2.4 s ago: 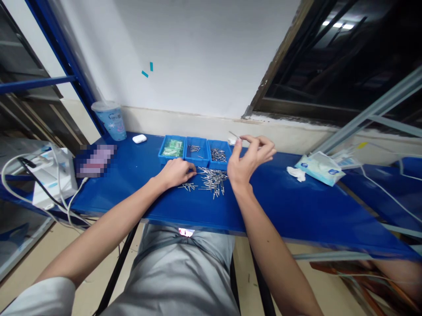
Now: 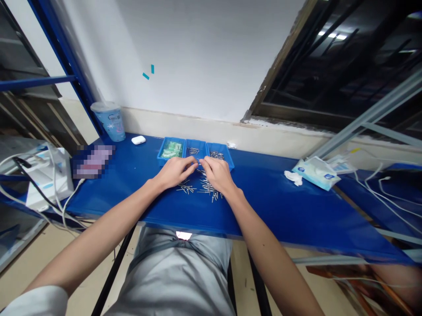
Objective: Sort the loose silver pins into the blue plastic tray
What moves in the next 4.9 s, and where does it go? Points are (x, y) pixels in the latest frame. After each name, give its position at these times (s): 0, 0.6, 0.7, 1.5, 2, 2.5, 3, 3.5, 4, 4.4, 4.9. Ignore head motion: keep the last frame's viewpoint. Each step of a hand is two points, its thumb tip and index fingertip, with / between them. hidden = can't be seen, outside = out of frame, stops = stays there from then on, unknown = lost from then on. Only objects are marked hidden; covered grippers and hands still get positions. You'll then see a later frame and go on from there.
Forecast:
silver pin: (199, 162) (197, 162) (198, 163) (197, 163) (198, 163) (198, 164) (197, 163) (198, 164) (200, 163) (207, 161) (248, 137)
right hand: (200, 160)/(204, 170) (200, 161)/(198, 164) (199, 162)/(199, 167) (199, 164)/(197, 167) (200, 163)/(198, 166) (201, 163)/(199, 166) (201, 163)/(198, 165) (201, 163)/(199, 166) (201, 162)/(199, 167) (217, 157)/(213, 159) (242, 137)/(241, 132)

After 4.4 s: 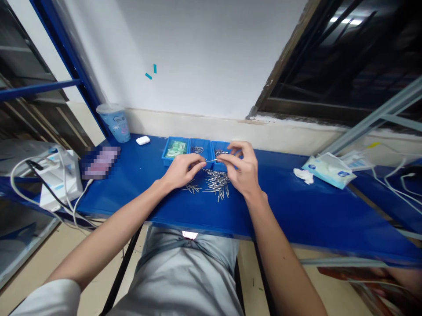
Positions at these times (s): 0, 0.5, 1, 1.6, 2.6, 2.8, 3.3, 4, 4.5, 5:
silver pin: (212, 161) (255, 136) (222, 146) hidden hidden hidden hidden hidden hidden hidden
silver pin: hidden hidden hidden (206, 172) (205, 159) (206, 161) (204, 158) (206, 158) (236, 142) (225, 149)
left hand: (204, 164)/(203, 167) (202, 171)/(204, 171) (204, 172)/(204, 172) (202, 172)/(201, 173) (204, 162)/(204, 164) (204, 163)/(204, 166) (202, 161)/(201, 163) (202, 158)/(200, 163) (205, 174)/(208, 172) (203, 173)/(202, 174)
right hand: (222, 156)/(218, 159) (249, 136)/(247, 130) (222, 145)/(218, 146) (217, 151)/(212, 152) (208, 158)/(208, 165) (208, 158)/(211, 167) (205, 161)/(205, 162) (212, 156)/(209, 160) (239, 142)/(234, 145) (226, 148)/(222, 154)

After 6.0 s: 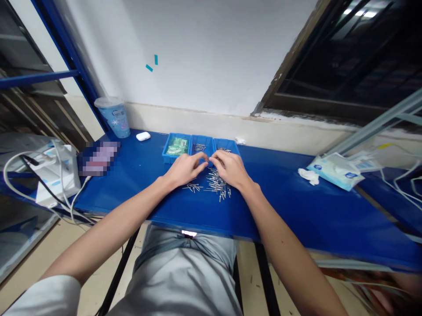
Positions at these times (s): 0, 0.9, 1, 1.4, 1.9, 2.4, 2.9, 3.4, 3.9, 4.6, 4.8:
silver pin: (208, 160) (206, 161) (206, 162) (205, 160) (207, 157) (208, 157) (208, 157) (209, 157) (210, 155) (248, 134) (243, 134)
left hand: (207, 164)/(207, 162) (204, 169)/(203, 169) (203, 169)/(203, 169) (204, 165)/(205, 164) (207, 160)/(205, 162) (206, 159)/(204, 162) (206, 159)/(204, 163) (207, 157)/(204, 162) (204, 155)/(203, 160) (202, 166)/(203, 167) (200, 167)/(202, 167)
right hand: (211, 158)/(212, 164) (205, 162)/(209, 169) (205, 162)/(209, 169) (207, 162)/(205, 164) (211, 157)/(208, 161) (212, 155)/(208, 158) (212, 156)/(209, 158) (212, 154)/(211, 159) (217, 152)/(216, 155) (253, 139)/(250, 137) (252, 138)/(248, 136)

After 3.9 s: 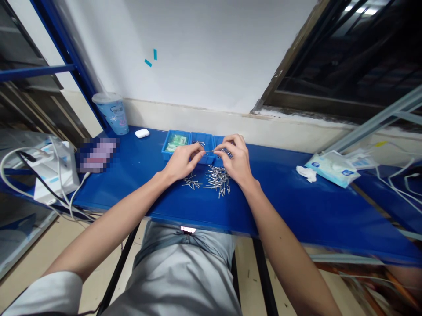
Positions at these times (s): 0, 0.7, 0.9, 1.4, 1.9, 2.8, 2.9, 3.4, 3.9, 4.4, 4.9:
silver pin: (209, 152) (247, 131) (243, 131) (246, 134) (231, 142) hidden hidden hidden hidden hidden hidden
left hand: (204, 152)/(202, 157) (201, 163)/(202, 164) (200, 165)/(201, 164) (194, 166)/(194, 167) (206, 167)/(206, 168) (200, 162)/(207, 160) (200, 161)/(206, 160) (200, 160)/(205, 158) (205, 159)/(205, 159) (203, 158)/(207, 157) (201, 157)/(205, 159)
right hand: (217, 149)/(215, 152) (252, 136)/(250, 134) (251, 135)/(248, 133) (247, 136)/(243, 134) (232, 141)/(227, 148) (212, 157)/(207, 157) (211, 157)/(207, 158) (208, 158)/(206, 159) (208, 158)/(206, 161) (207, 158)/(204, 158) (209, 156)/(206, 156)

